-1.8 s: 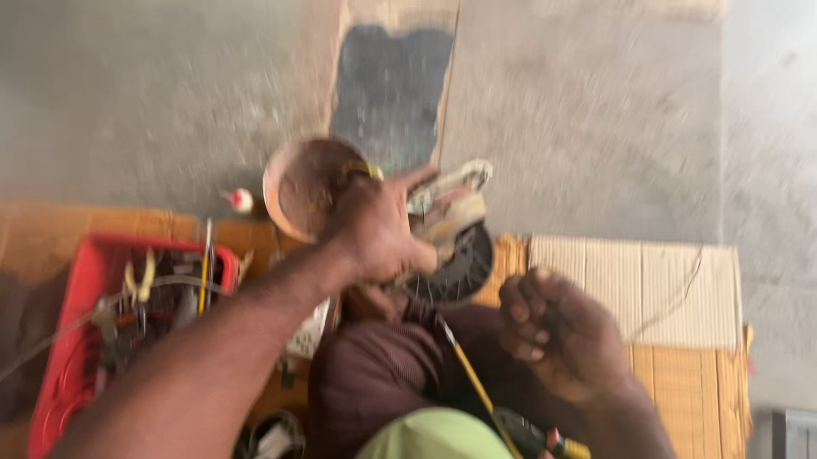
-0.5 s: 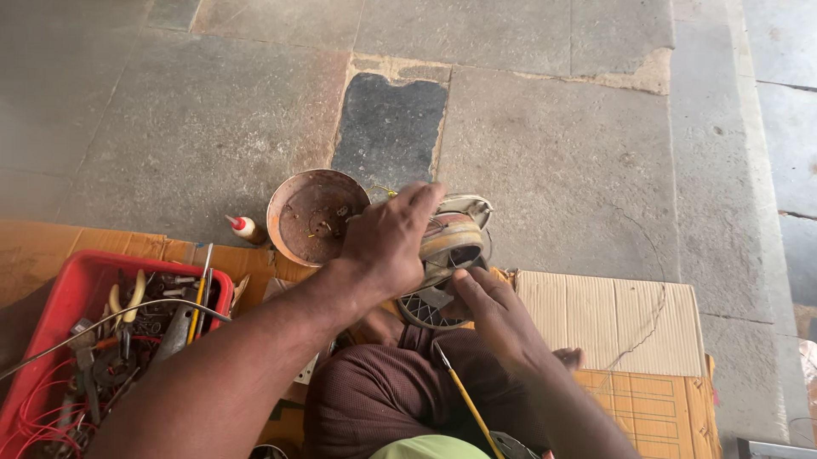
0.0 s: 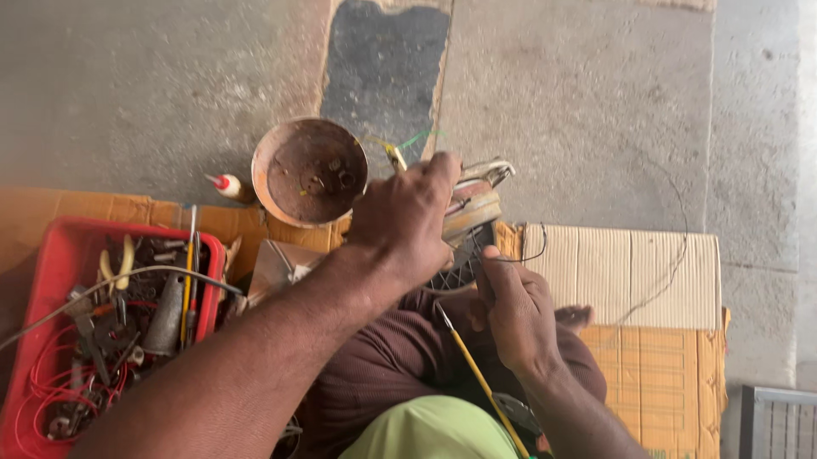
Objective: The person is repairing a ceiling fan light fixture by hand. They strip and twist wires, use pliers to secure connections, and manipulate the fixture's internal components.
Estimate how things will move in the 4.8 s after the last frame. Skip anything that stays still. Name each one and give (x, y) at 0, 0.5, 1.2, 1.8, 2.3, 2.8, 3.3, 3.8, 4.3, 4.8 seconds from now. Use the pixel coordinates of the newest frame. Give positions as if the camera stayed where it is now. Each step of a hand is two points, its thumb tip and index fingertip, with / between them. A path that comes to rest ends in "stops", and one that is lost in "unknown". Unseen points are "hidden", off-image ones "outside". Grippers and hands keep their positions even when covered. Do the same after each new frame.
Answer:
metal ceiling fan motor assembly: (449, 212) (453, 217) (450, 217) (442, 210) (438, 201) (443, 222) (447, 228) (440, 214) (434, 205) (433, 197)
thin dark binding wire: (511, 259) (516, 270) (513, 262) (511, 251) (504, 235) (503, 265) (513, 278) (512, 236) (502, 213) (494, 197)
left hand: (440, 231)/(441, 184) (442, 217)/(445, 185) (456, 263)/(447, 191) (434, 233)/(439, 181) (433, 203)/(432, 169) (446, 231)/(443, 188) (444, 245)/(441, 200) (442, 234)/(437, 186) (425, 227)/(423, 169) (438, 229)/(422, 154)
right hand: (496, 251)/(490, 297) (449, 292)/(488, 312) (475, 283)/(476, 283) (478, 278)/(490, 250) (469, 263)/(474, 251) (453, 287)/(452, 272) (482, 300)/(492, 263) (477, 243)/(477, 241) (474, 216)/(476, 225) (529, 230)/(532, 224)

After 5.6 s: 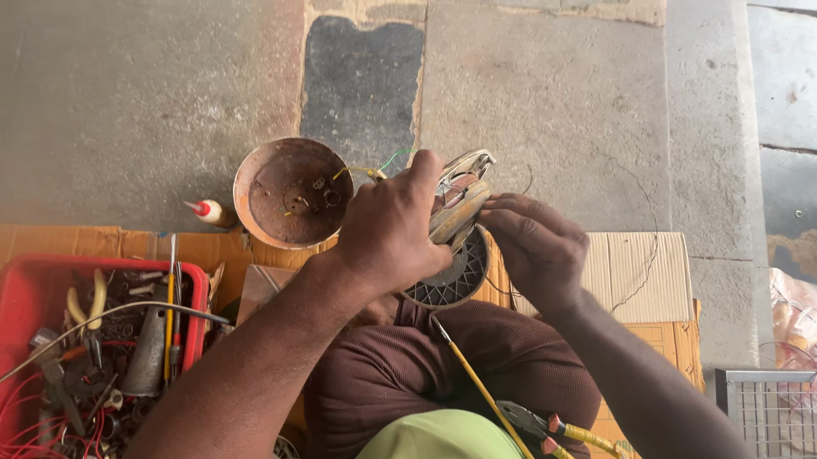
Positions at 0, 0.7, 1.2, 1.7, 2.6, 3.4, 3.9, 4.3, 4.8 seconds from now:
yellow-handled pliers: (545, 431) (545, 431) (545, 431) (545, 431) (587, 408) (536, 319) (534, 304) stops
thin dark binding wire: (500, 199) (500, 193) (512, 218) (504, 220) (513, 227) (511, 228) (520, 230) stops
left hand: (440, 241)/(431, 183) (457, 213)/(423, 166) (479, 214)/(448, 163) (478, 229)/(454, 172) (447, 244)/(449, 173) (456, 245)/(452, 179) stops
right hand: (484, 222)/(486, 212) (501, 272)/(500, 266) (431, 297)/(451, 310) (590, 399)/(596, 391) (622, 441)/(594, 419) (566, 380)/(563, 376) (561, 359)/(571, 367) (566, 366)/(563, 350) (567, 364)/(567, 364)

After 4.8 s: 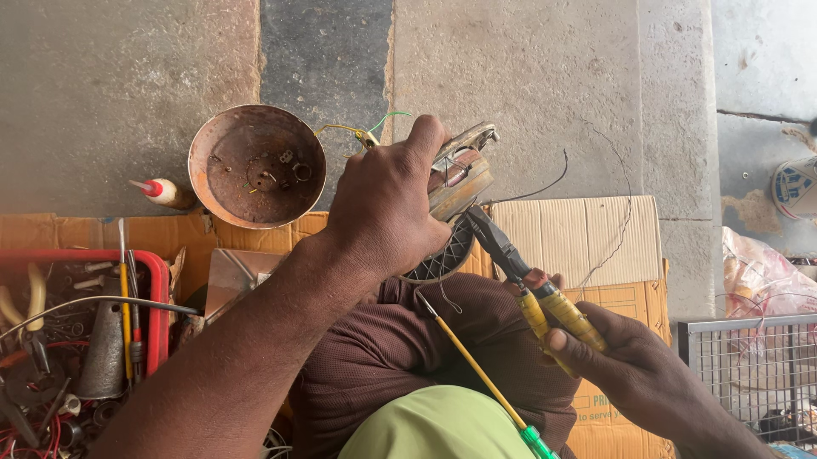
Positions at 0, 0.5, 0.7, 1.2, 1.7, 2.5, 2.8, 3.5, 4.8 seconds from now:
metal ceiling fan motor assembly: (443, 184) (443, 182) (445, 182) (446, 187) (446, 185) (440, 192) (435, 197) (424, 201) (438, 176)
yellow-handled pliers: (530, 280) (532, 280) (532, 279) (532, 286) (538, 287) (522, 301) (518, 314) (502, 326) (541, 248)
thin dark binding wire: (503, 200) (507, 198) (508, 199) (510, 208) (511, 205) (501, 219) (493, 240) (512, 234) (520, 155)
left hand: (445, 220)/(440, 145) (439, 214)/(436, 145) (443, 217)/(440, 145) (441, 217)/(441, 150) (441, 217)/(442, 148) (437, 222)/(431, 159) (439, 225)/(440, 161) (424, 244)/(426, 161) (438, 204)/(430, 136)
right hand: (554, 335)/(550, 333) (566, 343)/(564, 335) (562, 339)/(558, 336) (567, 341)/(568, 345) (569, 344)/(568, 338) (557, 350)/(528, 344) (569, 348)/(532, 354) (541, 341)/(496, 333) (555, 316)/(562, 291)

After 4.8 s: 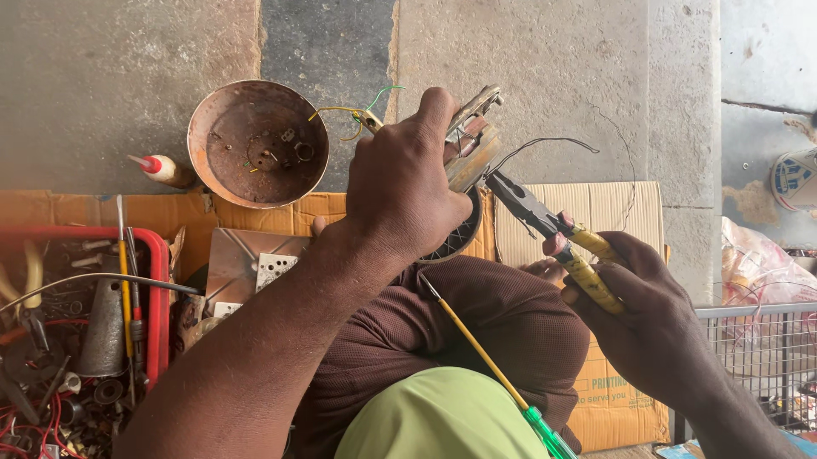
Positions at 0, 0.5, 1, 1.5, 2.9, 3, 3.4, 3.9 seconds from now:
metal ceiling fan motor assembly: (454, 158) (459, 155) (474, 148) (459, 154) (467, 138) (466, 138) (467, 131) (468, 122)
yellow-handled pliers: (555, 233) (545, 243) (549, 252) (526, 275) (565, 202) (564, 200) (568, 188) (575, 174)
thin dark binding wire: (536, 139) (537, 146) (549, 152) (519, 183) (542, 164) (542, 166) (546, 158) (558, 149)
left hand: (454, 187)/(449, 117) (453, 180)/(450, 120) (469, 172)/(459, 110) (468, 178)/(458, 124) (480, 162)/(448, 97) (478, 162)/(445, 99) (466, 151)/(442, 87) (471, 137)/(444, 73)
right hand: (568, 301)/(575, 276) (565, 301)/(576, 280) (546, 312)/(558, 281) (555, 324)/(541, 348) (565, 263)/(574, 218) (565, 258)/(573, 216) (579, 246)/(580, 207) (595, 230)/(588, 191)

